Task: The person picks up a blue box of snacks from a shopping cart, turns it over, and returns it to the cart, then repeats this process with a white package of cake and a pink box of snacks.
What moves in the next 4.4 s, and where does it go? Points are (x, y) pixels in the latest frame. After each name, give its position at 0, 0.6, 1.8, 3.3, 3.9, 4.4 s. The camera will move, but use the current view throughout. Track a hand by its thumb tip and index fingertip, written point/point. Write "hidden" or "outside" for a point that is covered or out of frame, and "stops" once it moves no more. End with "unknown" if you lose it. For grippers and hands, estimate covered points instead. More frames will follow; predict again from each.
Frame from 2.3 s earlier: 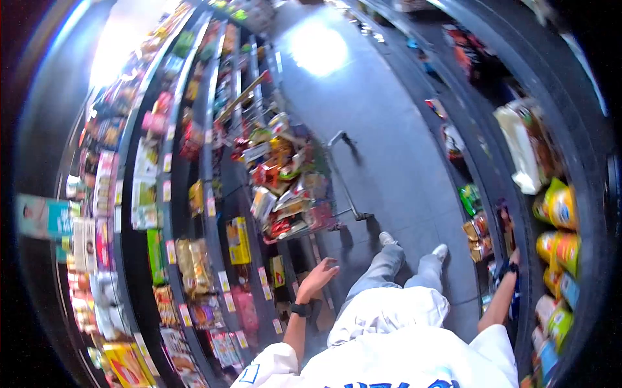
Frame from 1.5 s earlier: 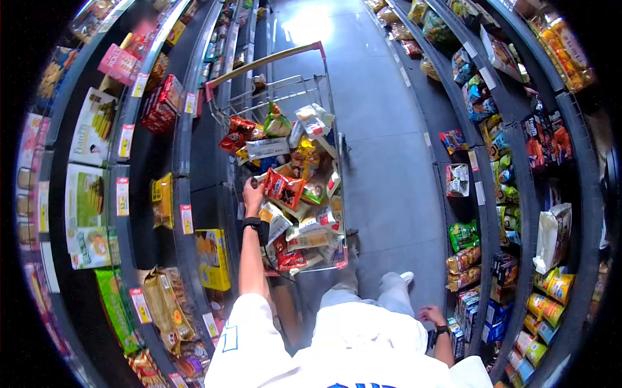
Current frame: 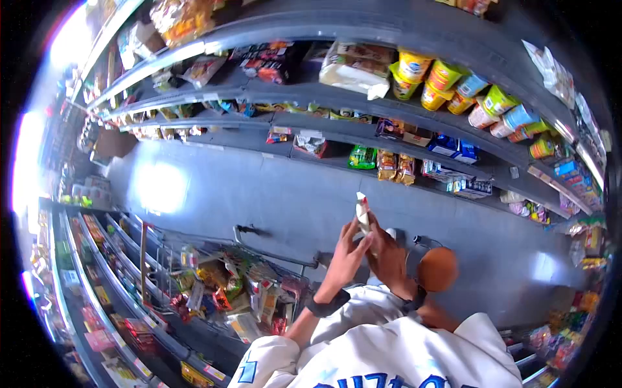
cream cake packet with red logo: (363, 215) (440, 183) (390, 190) hidden hidden hidden
left hand: (365, 234)/(359, 218) (439, 195)/(431, 183) (394, 194)/(391, 197) (275, 322)/(272, 321) (253, 296)/(243, 306) (249, 313)/(231, 292)
right hand: (366, 246)/(376, 219) (443, 206)/(445, 198) (399, 198)/(396, 190) (419, 185)/(417, 188) (379, 237)/(378, 238) (298, 275)/(289, 263)

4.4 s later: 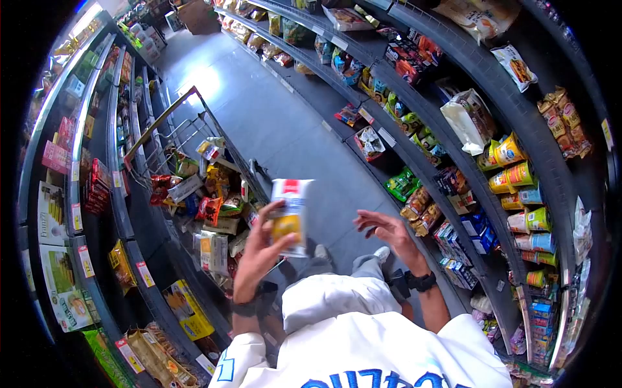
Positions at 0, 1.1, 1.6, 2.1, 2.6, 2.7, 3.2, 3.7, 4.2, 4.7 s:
white cake packet with red logo: (290, 217) (368, 211) (364, 226) (392, 210) (453, 195) (457, 194) (458, 224) hidden hidden hidden
left hand: (297, 238)/(285, 204) (361, 236)/(353, 206) (364, 233)/(350, 204) (390, 209)/(377, 190) (458, 202)/(448, 182) (468, 204)/(459, 182) (472, 216)/(472, 211) (411, 220)/(411, 222) (386, 244)/(387, 245) (336, 253)/(338, 253)
right hand: (376, 231)/(363, 217) (364, 234)/(376, 215) (362, 248)/(366, 227) (395, 231)/(403, 210) (444, 222)/(449, 208) (447, 227)/(449, 213) (454, 233)/(453, 222) (476, 213)/(471, 219) (466, 207)/(465, 212) (447, 225)/(446, 224)

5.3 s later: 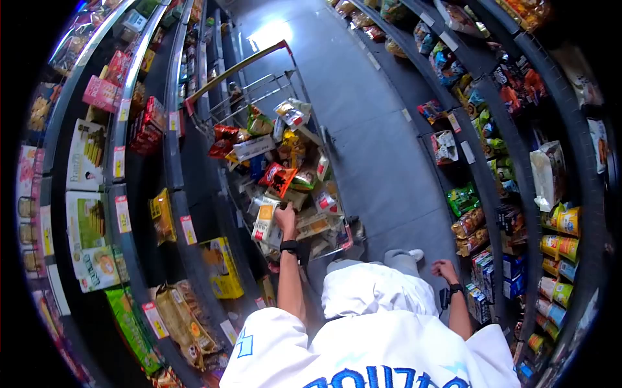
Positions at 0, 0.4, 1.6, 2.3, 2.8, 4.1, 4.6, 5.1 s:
cream cake packet with red logo: (294, 199) (298, 200) (420, 213) (423, 212) (461, 223) hidden hidden hidden
left hand: (293, 202)/(283, 205) (301, 195)/(292, 197) (398, 225)/(403, 216) (420, 226)/(420, 215) (449, 222)/(444, 204) (432, 253)/(432, 250) (408, 263)/(407, 261) (409, 265)/(408, 262)
right hand: (437, 265)/(433, 264) (429, 262)/(425, 260) (412, 228)/(421, 209) (416, 250)/(432, 227) (454, 249)/(463, 231) (515, 242)/(514, 244) (513, 241)/(513, 242) (511, 240)/(512, 239)

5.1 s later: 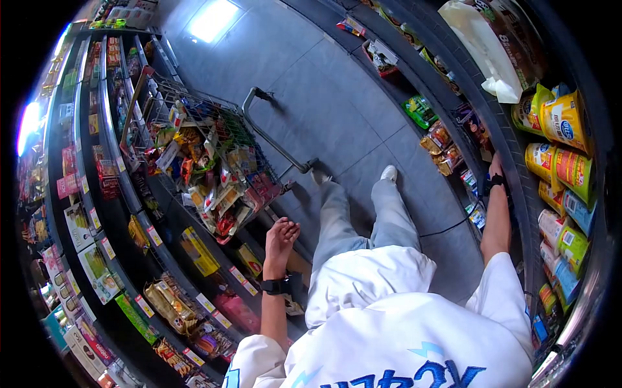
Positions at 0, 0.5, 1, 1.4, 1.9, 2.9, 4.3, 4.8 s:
white cake packet with red logo: (205, 200) (205, 200) (205, 200) (206, 197) (189, 230) (378, 356) (436, 233) hidden
left hand: (284, 223)/(285, 219) (282, 223)/(283, 218) (241, 223)/(241, 220) (204, 198)/(208, 200) (189, 229)/(180, 215) (369, 355)/(382, 344) (429, 228)/(431, 204) (348, 240)/(353, 236)
right hand: (495, 150)/(499, 148) (495, 151)/(501, 146) (472, 169)/(475, 166) (389, 211)/(390, 208) (241, 241)/(237, 217) (362, 354)/(384, 357) (450, 223)/(451, 216) (500, 171)/(500, 174)

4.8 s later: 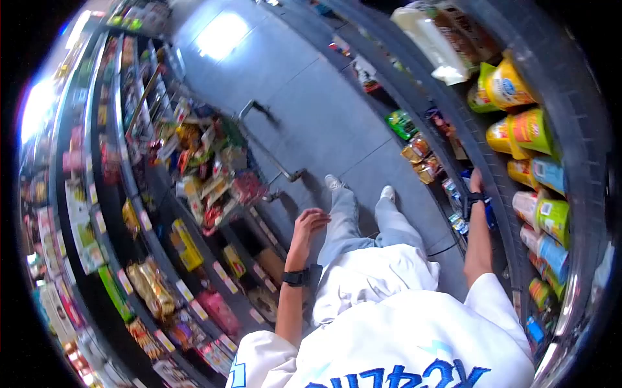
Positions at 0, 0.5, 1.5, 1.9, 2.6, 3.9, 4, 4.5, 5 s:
cream cake packet with red logo: (192, 191) (192, 191) (192, 191) (192, 189) (190, 203) (206, 168) (222, 165) (310, 194) hidden
left hand: (316, 215)/(321, 212) (282, 258)/(287, 254) (198, 198)/(189, 198) (196, 200)/(190, 199) (163, 196)/(164, 175) (198, 169)/(206, 160) (209, 169)/(216, 156) (311, 185)/(309, 167) (319, 184)/(321, 179)
right hand: (473, 167)/(474, 171) (472, 161)/(474, 164) (382, 228)/(381, 229) (349, 203)/(347, 202) (202, 201)/(202, 196) (210, 192)/(213, 169) (225, 189)/(234, 165) (326, 187)/(334, 170) (480, 175)/(481, 175)

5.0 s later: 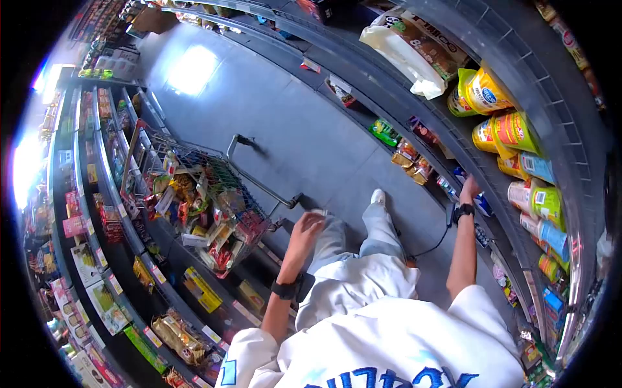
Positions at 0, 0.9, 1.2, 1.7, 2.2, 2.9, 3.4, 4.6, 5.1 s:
white cake packet with red logo: (194, 241) (194, 241) (192, 240) (178, 237) (221, 214) (249, 203) (311, 204) hidden hidden
left hand: (321, 224)/(321, 218) (201, 243)/(198, 247) (198, 234)/(195, 247) (181, 244)/(180, 236) (204, 239)/(205, 214) (260, 220)/(260, 200) (310, 205)/(317, 200) (279, 292)/(283, 287) (200, 259)/(197, 260)
right hand: (472, 171)/(472, 171) (405, 230)/(398, 227) (363, 236)/(359, 226) (245, 226)/(239, 213) (221, 230)/(228, 219) (268, 239)/(267, 225) (322, 228)/(333, 209) (466, 153)/(470, 159) (383, 230)/(383, 231)

